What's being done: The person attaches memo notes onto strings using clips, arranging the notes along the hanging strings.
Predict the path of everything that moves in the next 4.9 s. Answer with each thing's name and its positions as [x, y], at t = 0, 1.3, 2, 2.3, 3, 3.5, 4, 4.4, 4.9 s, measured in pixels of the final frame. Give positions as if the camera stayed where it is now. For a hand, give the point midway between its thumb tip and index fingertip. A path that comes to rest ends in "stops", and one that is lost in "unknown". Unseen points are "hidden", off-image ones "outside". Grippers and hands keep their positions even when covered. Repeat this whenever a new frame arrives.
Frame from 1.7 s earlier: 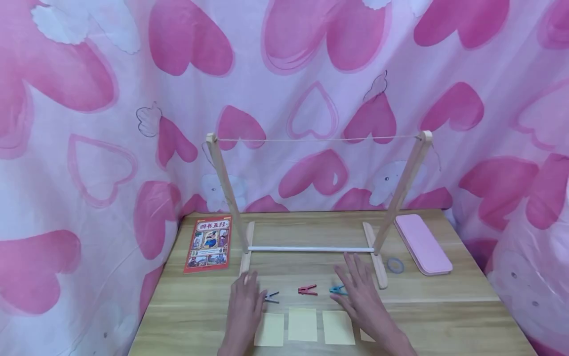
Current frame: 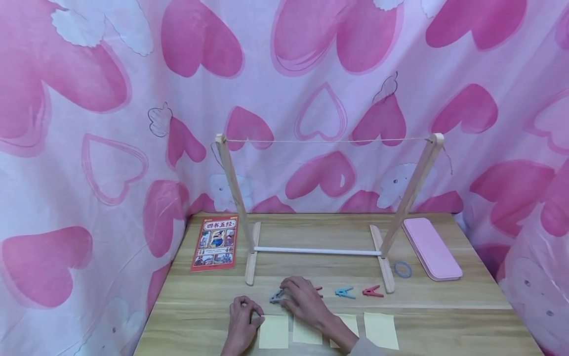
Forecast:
gray clothespin: [277, 296] [306, 249] [280, 155] [271, 133] [266, 135] [264, 139] stops
yellow memo note: [274, 331] [275, 297] [267, 190] [270, 172] [267, 158] [266, 161] [267, 159] [269, 162] [270, 163]
left hand: [264, 320] [267, 286] [253, 176] [254, 158] [250, 143] [249, 145] stops
right hand: [281, 298] [307, 249] [281, 147] [272, 119] [264, 122] [260, 127] [259, 131] [260, 134] [262, 134]

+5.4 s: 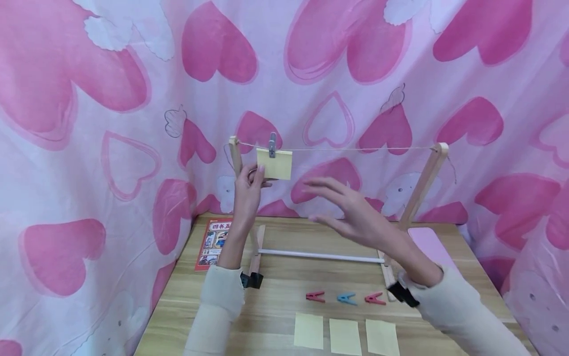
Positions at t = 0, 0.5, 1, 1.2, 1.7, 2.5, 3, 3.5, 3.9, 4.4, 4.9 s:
red clothespin: [316, 297] [316, 297] [316, 297] [316, 297] [316, 297] [317, 296] [322, 294] [330, 265] [338, 232] [335, 178] [327, 149]
yellow memo note: [309, 330] [309, 330] [309, 330] [309, 330] [309, 330] [309, 330] [304, 323] [305, 293] [304, 256] [312, 203] [314, 178]
left hand: [263, 164] [268, 187] [300, 269] [307, 296] [308, 312] [306, 321] [301, 313] [300, 276] [294, 246] [298, 192] [298, 168]
right hand: [307, 207] [344, 248] [342, 271] [332, 278] [325, 295] [324, 300] [324, 290] [334, 262] [342, 229] [340, 172] [332, 136]

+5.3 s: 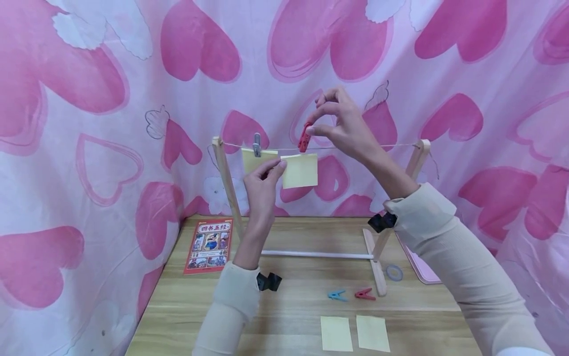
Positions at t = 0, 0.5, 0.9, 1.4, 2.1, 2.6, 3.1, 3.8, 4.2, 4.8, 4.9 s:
red clothespin: [305, 138] [301, 142] [298, 146] stops
left hand: [285, 159] [283, 154] [283, 155] [283, 157] [283, 161] [281, 165] [279, 184] [311, 261] [324, 294] [328, 311] [329, 313]
right hand: [308, 126] [303, 130] [299, 136] [298, 137] [304, 140] [353, 155] [369, 228] [355, 277] [348, 290] [346, 295] [346, 296]

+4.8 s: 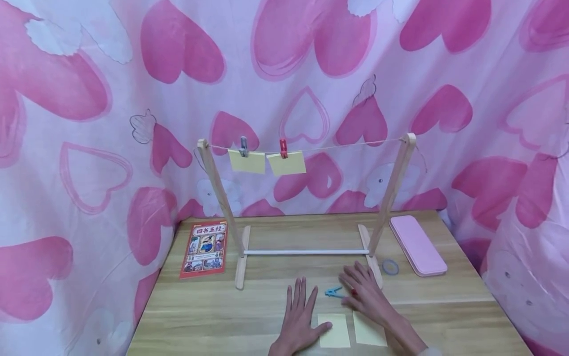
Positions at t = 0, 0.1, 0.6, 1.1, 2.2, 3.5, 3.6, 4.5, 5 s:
blue clothespin: [333, 292] [333, 292] [333, 292] [336, 292] [353, 231] [331, 138] [331, 139] [323, 143] [321, 145]
yellow memo note: [334, 330] [334, 330] [329, 331] [326, 334] [322, 259] [327, 172] [327, 171] [326, 166] [326, 166]
left hand: [325, 307] [326, 309] [326, 322] [324, 323] [313, 242] [310, 160] [309, 160] [308, 155] [307, 155]
right hand: [342, 290] [343, 292] [343, 295] [342, 292] [355, 229] [334, 124] [332, 123] [323, 129] [323, 135]

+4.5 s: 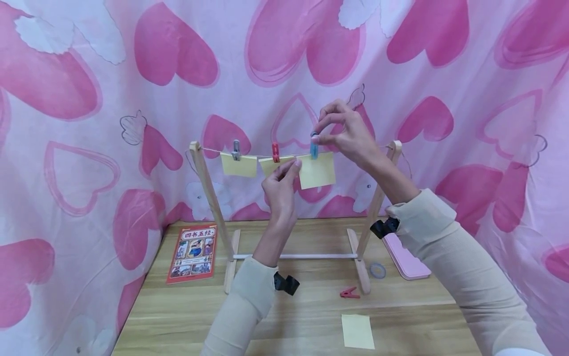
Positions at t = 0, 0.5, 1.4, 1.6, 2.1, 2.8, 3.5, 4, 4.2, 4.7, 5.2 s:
red clothespin: [349, 293] [349, 293] [349, 293] [349, 293] [349, 293] [349, 293] [349, 293] [351, 293] [350, 292] [354, 289] [357, 276]
yellow memo note: [357, 331] [357, 331] [357, 331] [357, 331] [357, 331] [357, 331] [357, 331] [355, 334] [352, 332] [346, 328] [344, 319]
left hand: [299, 159] [299, 159] [306, 173] [308, 175] [307, 229] [328, 302] [341, 314] [345, 324] [343, 326] [336, 322] [331, 313]
right hand: [315, 135] [314, 140] [313, 142] [318, 139] [325, 237] [345, 272] [353, 282] [354, 288] [355, 294] [357, 289] [362, 270]

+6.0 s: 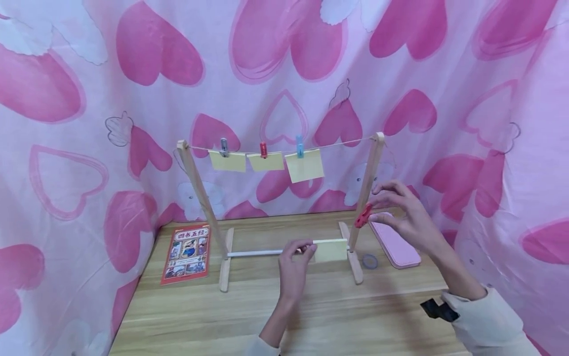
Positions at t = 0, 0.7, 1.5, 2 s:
red clothespin: [364, 217] [356, 163] [342, 134] [340, 136]
yellow memo note: [331, 250] [335, 184] [343, 165] [341, 162]
left hand: [318, 245] [321, 177] [327, 158] [325, 155]
right hand: [372, 215] [364, 156] [348, 125] [345, 126]

